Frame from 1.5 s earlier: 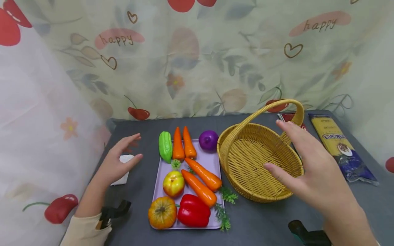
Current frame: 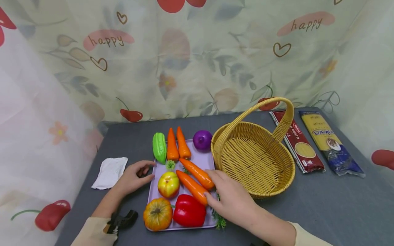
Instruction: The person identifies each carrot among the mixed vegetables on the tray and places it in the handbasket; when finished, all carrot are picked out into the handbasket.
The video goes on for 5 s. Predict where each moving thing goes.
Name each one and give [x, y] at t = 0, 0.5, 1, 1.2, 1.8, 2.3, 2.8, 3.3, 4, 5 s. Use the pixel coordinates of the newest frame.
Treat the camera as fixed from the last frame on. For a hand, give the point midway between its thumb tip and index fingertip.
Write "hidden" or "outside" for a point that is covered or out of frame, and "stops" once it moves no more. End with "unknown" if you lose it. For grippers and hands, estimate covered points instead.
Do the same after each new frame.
orange carrot with green leaves: [198, 174] [197, 173] [196, 175] [196, 174] [199, 172] [209, 163] [266, 142] [308, 137] [260, 139] [236, 165]
right hand: [203, 180] [208, 178] [208, 177] [209, 177] [208, 178] [225, 171] [284, 152] [326, 140] [272, 142] [243, 171]

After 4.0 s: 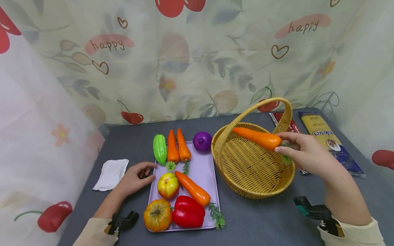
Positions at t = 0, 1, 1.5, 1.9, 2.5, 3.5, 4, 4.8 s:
orange carrot with green leaves: [260, 139] [236, 165] [239, 163] stops
right hand: [272, 141] [243, 171] [246, 162] [256, 148] [251, 155] [204, 194] [203, 190] [203, 196]

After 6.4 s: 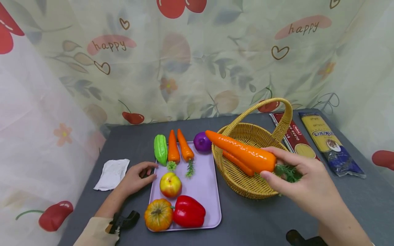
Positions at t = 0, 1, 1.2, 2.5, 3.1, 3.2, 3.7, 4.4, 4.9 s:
orange carrot with green leaves: [245, 154] [328, 128] [312, 127] [242, 155] [242, 158] stops
right hand: [260, 160] [343, 132] [325, 130] [248, 159] [248, 157] [249, 153] [252, 146] [201, 156] [179, 152]

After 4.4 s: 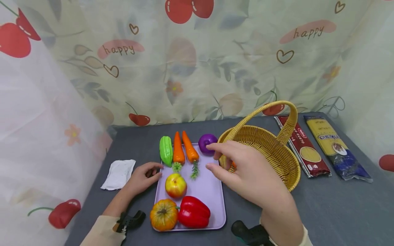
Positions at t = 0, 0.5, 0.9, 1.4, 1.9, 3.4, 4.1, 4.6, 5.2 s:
orange carrot with green leaves: [190, 148] [190, 148] [189, 148] [189, 148] [191, 152] [310, 120] [279, 137] [258, 139] [255, 155]
right hand: [207, 157] [184, 153] [190, 153] [198, 158] [194, 154] [344, 126] [299, 135] [268, 137] [263, 150]

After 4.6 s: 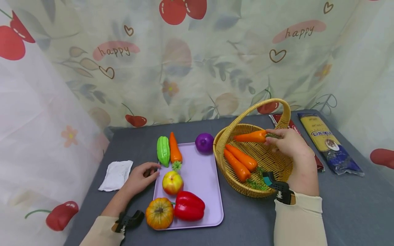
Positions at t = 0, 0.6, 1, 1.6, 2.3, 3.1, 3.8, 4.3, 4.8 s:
orange carrot with green leaves: [253, 137] [251, 152] stops
orange carrot with green leaves: [175, 150] [175, 150] [175, 150] [175, 150] [175, 150] [175, 153] [182, 163] [181, 157] [177, 152]
right hand: [263, 135] [258, 148] [259, 133] [244, 126] [175, 157] [176, 165] [191, 174] [190, 170] [191, 163]

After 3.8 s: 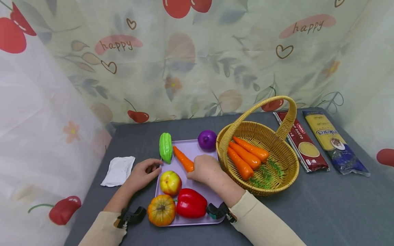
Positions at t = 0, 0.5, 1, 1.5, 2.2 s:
orange carrot with green leaves: [184, 160] [183, 154] [180, 149] [207, 137] [274, 125]
right hand: [193, 172] [193, 168] [194, 161] [223, 149] [288, 135]

